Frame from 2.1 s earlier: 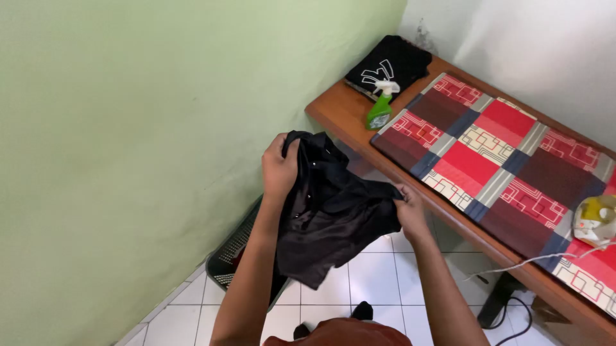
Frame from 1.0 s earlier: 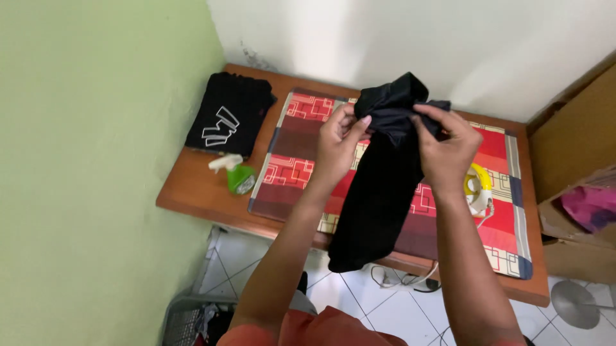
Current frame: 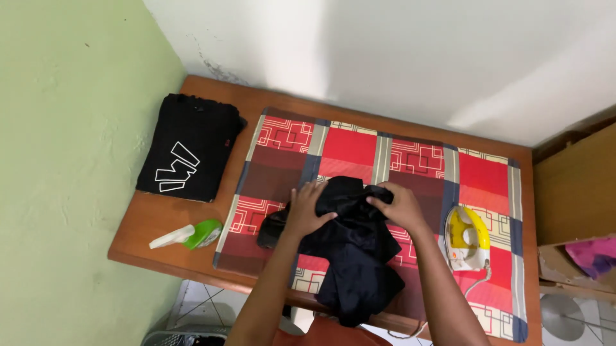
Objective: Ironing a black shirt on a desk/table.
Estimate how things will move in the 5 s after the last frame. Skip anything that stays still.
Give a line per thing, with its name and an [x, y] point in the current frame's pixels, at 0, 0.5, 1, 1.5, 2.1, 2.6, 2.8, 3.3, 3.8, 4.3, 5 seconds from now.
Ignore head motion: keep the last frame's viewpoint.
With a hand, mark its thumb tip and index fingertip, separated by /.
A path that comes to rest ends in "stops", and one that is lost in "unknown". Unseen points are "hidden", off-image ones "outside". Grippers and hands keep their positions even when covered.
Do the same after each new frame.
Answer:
black long-sleeved button shirt: [345, 240] [342, 235] [325, 213] [325, 210] [326, 213] [323, 215] [322, 218] [323, 219] [343, 245] [345, 241] [347, 254]
left hand: [333, 211]/[323, 182] [332, 186]/[325, 184] [282, 183]/[267, 176] [304, 224]/[295, 203] [295, 248]/[296, 240] [289, 244]/[289, 230] [314, 274]/[316, 258] [274, 253]/[274, 245] [265, 301]/[263, 289] [302, 317]/[301, 303] [323, 291]/[322, 282]
right hand: [369, 199]/[374, 190] [412, 195]/[406, 198] [351, 145]/[360, 118] [366, 239]/[370, 230] [392, 275]/[390, 264] [358, 268]/[355, 254] [319, 277]/[317, 258] [359, 300]/[380, 287] [445, 301]/[449, 290] [410, 338]/[414, 332] [418, 300]/[420, 289]

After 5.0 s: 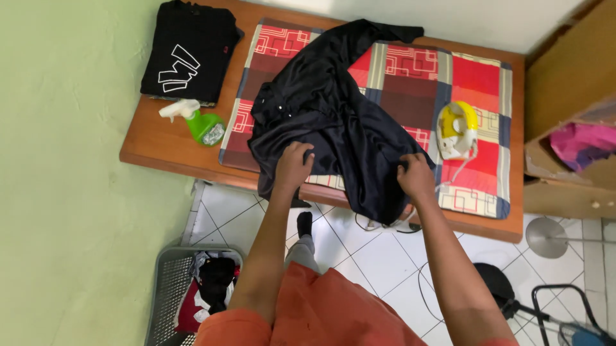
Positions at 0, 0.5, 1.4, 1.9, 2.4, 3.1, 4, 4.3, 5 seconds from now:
black long-sleeved button shirt: [335, 125] [344, 143] [358, 122] [354, 123] [341, 106] [345, 119] [351, 119] [347, 118] [356, 123]
left hand: [312, 155]/[311, 147] [331, 149]/[319, 125] [334, 85]/[321, 70] [300, 65]/[291, 62] [274, 38]/[258, 26] [322, 95]/[312, 76] [273, 156]/[252, 144] [270, 171]/[260, 170] [259, 176]/[245, 172]
right hand: [399, 167]/[401, 159] [420, 157]/[425, 156] [375, 119]/[396, 96] [410, 91]/[425, 75] [388, 66]/[403, 44] [387, 96]/[405, 79] [387, 169]/[403, 157] [373, 192]/[387, 178] [413, 217]/[409, 208]

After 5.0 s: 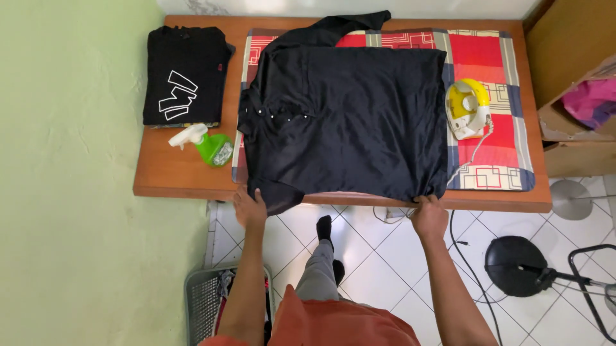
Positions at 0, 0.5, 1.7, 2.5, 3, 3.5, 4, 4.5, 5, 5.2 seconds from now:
black long-sleeved button shirt: [348, 120] [350, 118] [348, 132] [348, 106] [346, 106] [351, 107] [356, 103] [356, 104] [354, 108] [354, 110]
left hand: [258, 188]/[244, 186] [322, 180]/[316, 158] [314, 84]/[314, 75] [298, 40]/[289, 38] [337, 112]/[329, 94] [295, 149]/[282, 131] [297, 146]/[282, 129] [296, 147]/[280, 130] [274, 160]/[261, 153] [265, 166]/[253, 167]
right hand: [421, 207]/[416, 199] [404, 181]/[417, 165] [420, 82]/[420, 74] [423, 34]/[427, 30] [379, 117]/[389, 100] [415, 162]/[428, 144] [422, 168]/[436, 152] [428, 176]/[434, 178] [427, 158]/[431, 153] [416, 149]/[423, 141]

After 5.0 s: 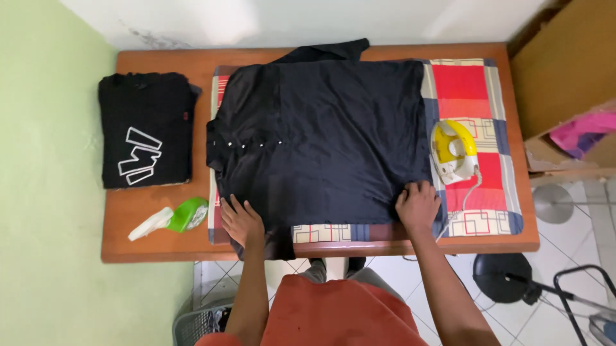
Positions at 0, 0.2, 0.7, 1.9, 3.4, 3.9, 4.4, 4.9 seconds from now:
black long-sleeved button shirt: [325, 142] [325, 145] [319, 150] [320, 151] [318, 138] [324, 131] stops
yellow and white iron: [454, 152] [454, 152] [454, 152] [454, 152] [454, 152] [454, 152] [454, 152] [441, 141]
left hand: [245, 201]/[230, 195] [236, 207]/[223, 209] [228, 221]/[216, 226] [292, 212]/[274, 195] [264, 97]/[244, 84] [276, 76]/[261, 61] [288, 87]/[277, 68] [298, 166]/[286, 147]
right hand: [403, 191]/[407, 185] [391, 184]/[399, 174] [377, 201]/[393, 178] [367, 171]/[377, 149] [371, 80]/[388, 66] [360, 66]/[373, 49] [431, 84]/[449, 81] [439, 129]/[454, 135]

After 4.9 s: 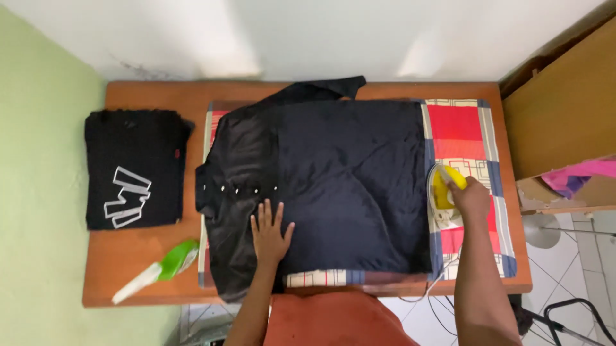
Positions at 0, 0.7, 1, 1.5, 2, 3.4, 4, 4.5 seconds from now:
yellow and white iron: [448, 194] [443, 204] [467, 194] [468, 202] [455, 195] [451, 253] stops
green spray bottle with white nozzle: [169, 264] [169, 264] [169, 264] [169, 264] [169, 264] [175, 253] [195, 252] [272, 274]
left hand: [293, 223]/[280, 202] [267, 248]/[249, 232] [299, 241]/[289, 221] [359, 215]/[352, 193] [370, 219]/[364, 198] [177, 277]/[138, 273] [189, 276]/[186, 260] [256, 278]/[257, 249]
right hand: [446, 182]/[462, 188] [449, 211]/[459, 216] [473, 206]/[483, 208] [471, 215]/[480, 217] [449, 217]/[466, 215] [267, 279]/[271, 260] [243, 273]/[246, 254] [244, 251]/[245, 238]

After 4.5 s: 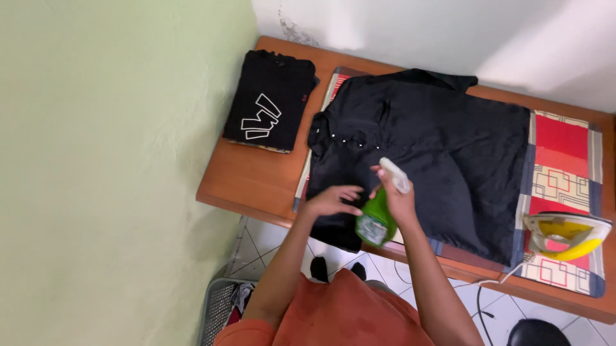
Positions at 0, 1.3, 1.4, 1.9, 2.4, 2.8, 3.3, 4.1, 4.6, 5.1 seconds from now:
green spray bottle with white nozzle: [381, 210] [485, 290] [488, 291] [486, 243] [446, 206] [474, 205] [452, 203] [273, 170] [250, 170] [261, 143]
left hand: [358, 214]/[361, 191] [379, 218]/[379, 195] [378, 217]/[378, 194] [351, 178]/[345, 162] [345, 173]/[337, 159] [357, 161]/[354, 147] [369, 162]/[369, 150] [284, 185]/[271, 172] [258, 181]/[243, 172] [296, 175]/[287, 172]
right hand: [380, 172]/[375, 165] [487, 234]/[493, 232] [496, 236]/[502, 236] [471, 192]/[470, 186] [430, 152]/[429, 149] [499, 155]/[497, 159] [474, 153]/[472, 160] [290, 165]/[296, 150] [308, 178]/[309, 168] [364, 145]/[366, 138]

